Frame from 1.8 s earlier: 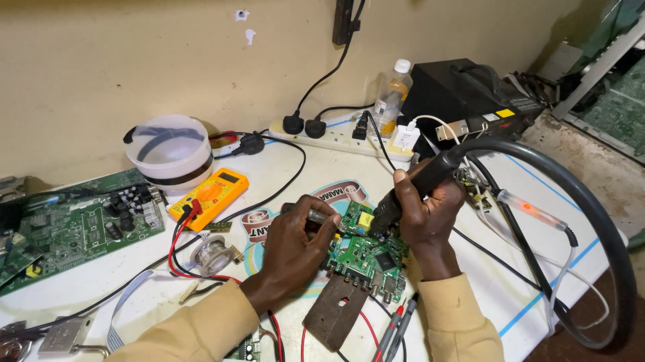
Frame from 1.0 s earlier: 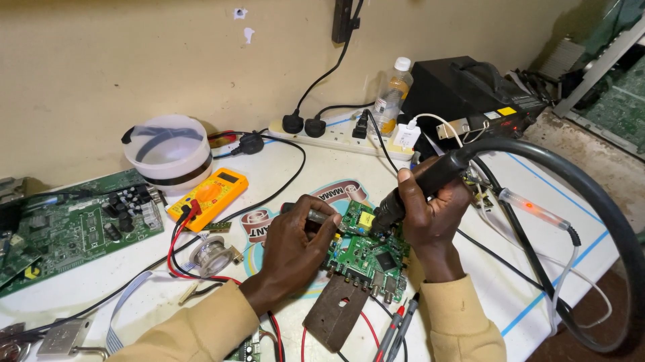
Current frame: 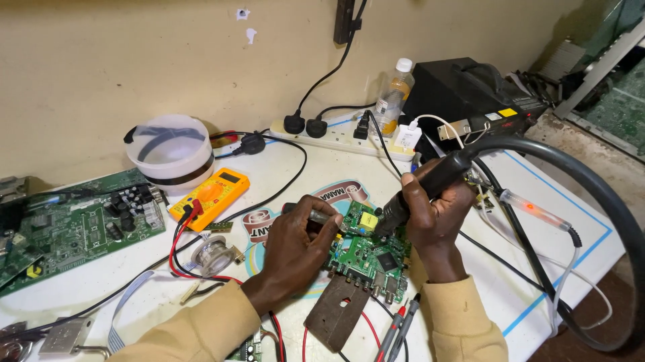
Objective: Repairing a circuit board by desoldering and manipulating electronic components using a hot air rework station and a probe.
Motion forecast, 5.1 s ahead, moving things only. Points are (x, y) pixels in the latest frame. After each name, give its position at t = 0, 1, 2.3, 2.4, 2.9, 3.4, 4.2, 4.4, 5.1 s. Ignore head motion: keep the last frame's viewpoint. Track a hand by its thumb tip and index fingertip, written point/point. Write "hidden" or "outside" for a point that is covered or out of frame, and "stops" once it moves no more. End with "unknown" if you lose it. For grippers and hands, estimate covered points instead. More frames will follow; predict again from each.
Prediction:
black hot air gun: (421, 189) (415, 194) (412, 193) (412, 193) (411, 194) (411, 194) (413, 194) (414, 192) (444, 190)
clear-handled probe screwdriver: (324, 219) (324, 219) (323, 218) (323, 218) (323, 218) (318, 214) (311, 207) (306, 204) (317, 228)
left hand: (341, 216)/(335, 220) (338, 220)/(336, 219) (339, 221)/(335, 219) (339, 221)/(335, 218) (339, 220)/(335, 219) (331, 212)/(328, 211) (320, 203)/(317, 200) (314, 202)/(308, 199) (328, 279)/(358, 256)
right hand: (409, 176)/(412, 186) (403, 173)/(404, 187) (401, 173)/(401, 186) (401, 172)/(401, 185) (400, 172)/(401, 184) (400, 172)/(401, 184) (402, 171)/(403, 184) (404, 172)/(404, 185) (442, 170)/(442, 182)

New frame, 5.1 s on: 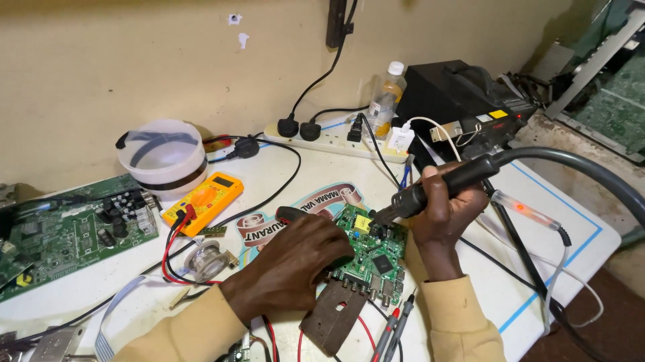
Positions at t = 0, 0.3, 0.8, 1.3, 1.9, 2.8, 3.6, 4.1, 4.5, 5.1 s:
black hot air gun: (433, 191) (450, 182) (483, 161) (461, 172) (439, 204) (452, 222) (466, 229) (463, 228) (448, 223) (443, 224)
small green circuit board with yellow transformer: (369, 253) (378, 244) (361, 190) (333, 175) (345, 181) (370, 188) (382, 195) (372, 196) (346, 178) (364, 189)
clear-handled probe screwdriver: (309, 233) (315, 245) (327, 267) stops
left hand: (321, 282)/(350, 258) (340, 264)/(352, 255) (328, 173)/(332, 157) (307, 153)/(304, 152) (339, 190)/(322, 158) (376, 229)/(364, 181) (383, 251)/(400, 237) (372, 254)/(388, 241) (358, 224)/(339, 193) (353, 217)/(339, 178)
right hand: (431, 172)/(432, 184) (470, 161)/(458, 178) (504, 155)/(492, 152) (484, 156)/(469, 168) (452, 192)/(444, 199) (469, 209)/(460, 211) (478, 216)/(467, 224) (475, 214)/(462, 224) (462, 211)/(455, 217) (458, 213)/(447, 219)

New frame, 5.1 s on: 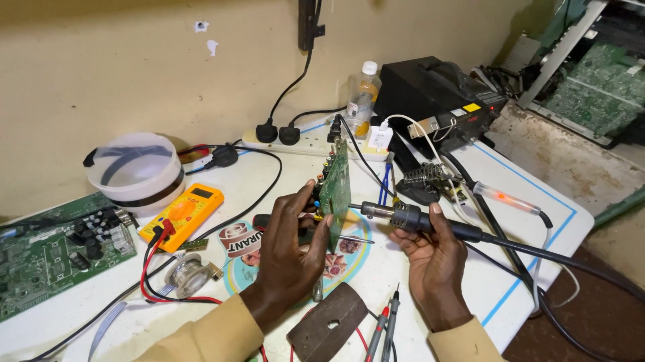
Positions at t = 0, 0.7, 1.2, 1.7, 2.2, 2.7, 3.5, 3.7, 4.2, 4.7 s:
black hot air gun: (421, 220) (423, 220) (430, 221) (430, 221) (431, 222) (434, 223) (430, 220) (433, 218) (439, 205) (440, 215)
small green circuit board with yellow transformer: (336, 193) (337, 188) (344, 190) (341, 192) (352, 189) (354, 188) (333, 199) (346, 200) (355, 210) (354, 236)
left hand: (328, 221)/(311, 183) (348, 233)/(327, 193) (351, 235)/(337, 197) (353, 234)/(343, 180) (355, 244)/(351, 228) (347, 247)/(356, 229) (344, 229)/(347, 206) (347, 213)/(355, 195) (350, 179)/(361, 160) (375, 209)/(378, 189)
right hand: (435, 208)/(425, 214) (439, 209)/(428, 215) (446, 209)/(438, 214) (446, 207)/(437, 214) (447, 208)/(440, 210) (451, 210)/(444, 212) (450, 207)/(440, 212) (455, 204)/(440, 213) (459, 202)/(441, 203) (463, 204)/(436, 212)

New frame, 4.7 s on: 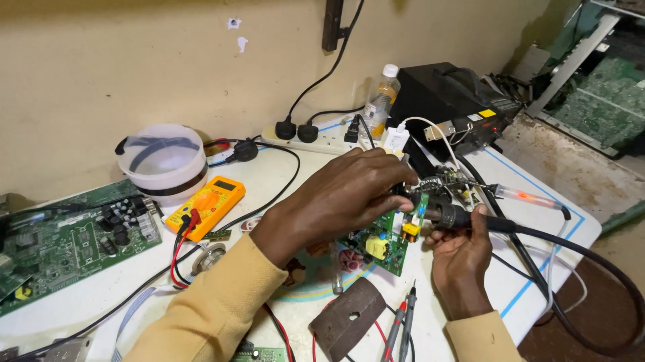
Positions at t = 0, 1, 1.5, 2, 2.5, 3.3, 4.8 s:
black hot air gun: (459, 217) (607, 214) (486, 231) (456, 214) (474, 229) (459, 239) (465, 236)
small green circuit board with yellow transformer: (388, 231) (379, 256) (379, 255) (382, 243) (382, 245) (373, 240) (387, 242)
left hand: (412, 206)/(412, 188) (352, 222)/(372, 226) (354, 224)/(380, 224) (363, 215)/(383, 210) (363, 220)/(380, 225) (357, 221)/(381, 217) (382, 212)/(408, 208)
right hand: (483, 208)/(455, 214) (634, 183)/(592, 200) (508, 208)/(480, 204) (470, 191)/(454, 195) (500, 212)/(485, 234) (478, 227)/(461, 229) (482, 222)/(464, 238)

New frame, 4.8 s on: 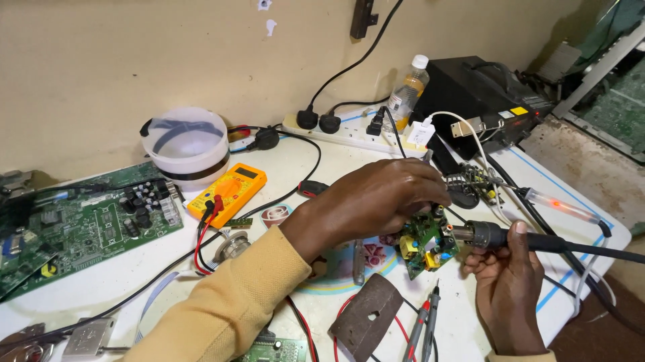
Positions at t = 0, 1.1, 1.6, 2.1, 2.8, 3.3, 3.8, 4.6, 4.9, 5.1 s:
black hot air gun: (499, 237) (504, 240) (506, 239) (507, 234) stops
left hand: (421, 208)/(450, 206) (428, 207)/(455, 207) (425, 210)/(458, 207) (421, 211)/(459, 205) (415, 207)/(456, 199) (390, 211)/(460, 191) stops
right hand: (519, 224)/(498, 239) (527, 227)/(504, 241) (528, 226)/(501, 238) (530, 221)/(505, 228) (531, 214)/(503, 231) (529, 215)/(502, 233) (527, 216)/(500, 232) (530, 217)/(502, 229) (529, 218)/(500, 232) (529, 217)/(498, 233)

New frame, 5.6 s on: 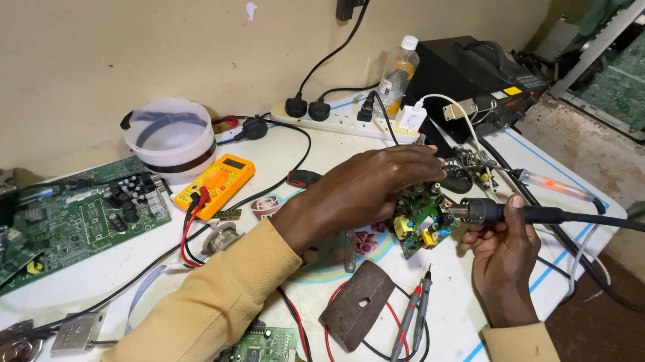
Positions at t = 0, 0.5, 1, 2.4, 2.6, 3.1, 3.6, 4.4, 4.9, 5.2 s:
black hot air gun: (496, 212) (499, 213) (501, 213) (503, 215) (501, 214) (506, 217) (504, 215) (511, 216) (500, 194) (492, 194)
small green circuit board with yellow transformer: (421, 217) (423, 215) (425, 212) (426, 212) (425, 213) (426, 213) (423, 212) (422, 213) (425, 207) (425, 196)
left hand: (376, 195)/(447, 172) (375, 200)/(446, 172) (393, 207)/(451, 171) (390, 205)/(453, 172) (386, 194)/(452, 174) (377, 188)/(446, 167) (372, 185)/(444, 163) (366, 188)/(442, 163) (385, 208)/(444, 160) (349, 226)/(375, 227)
right hand: (517, 198)/(491, 216) (521, 199)/(493, 218) (520, 198)/(493, 217) (520, 200)/(491, 208) (522, 199)/(496, 213) (528, 201)/(499, 212) (524, 200)/(498, 209) (536, 205)/(510, 212) (454, 221)/(509, 189) (447, 212)/(494, 193)

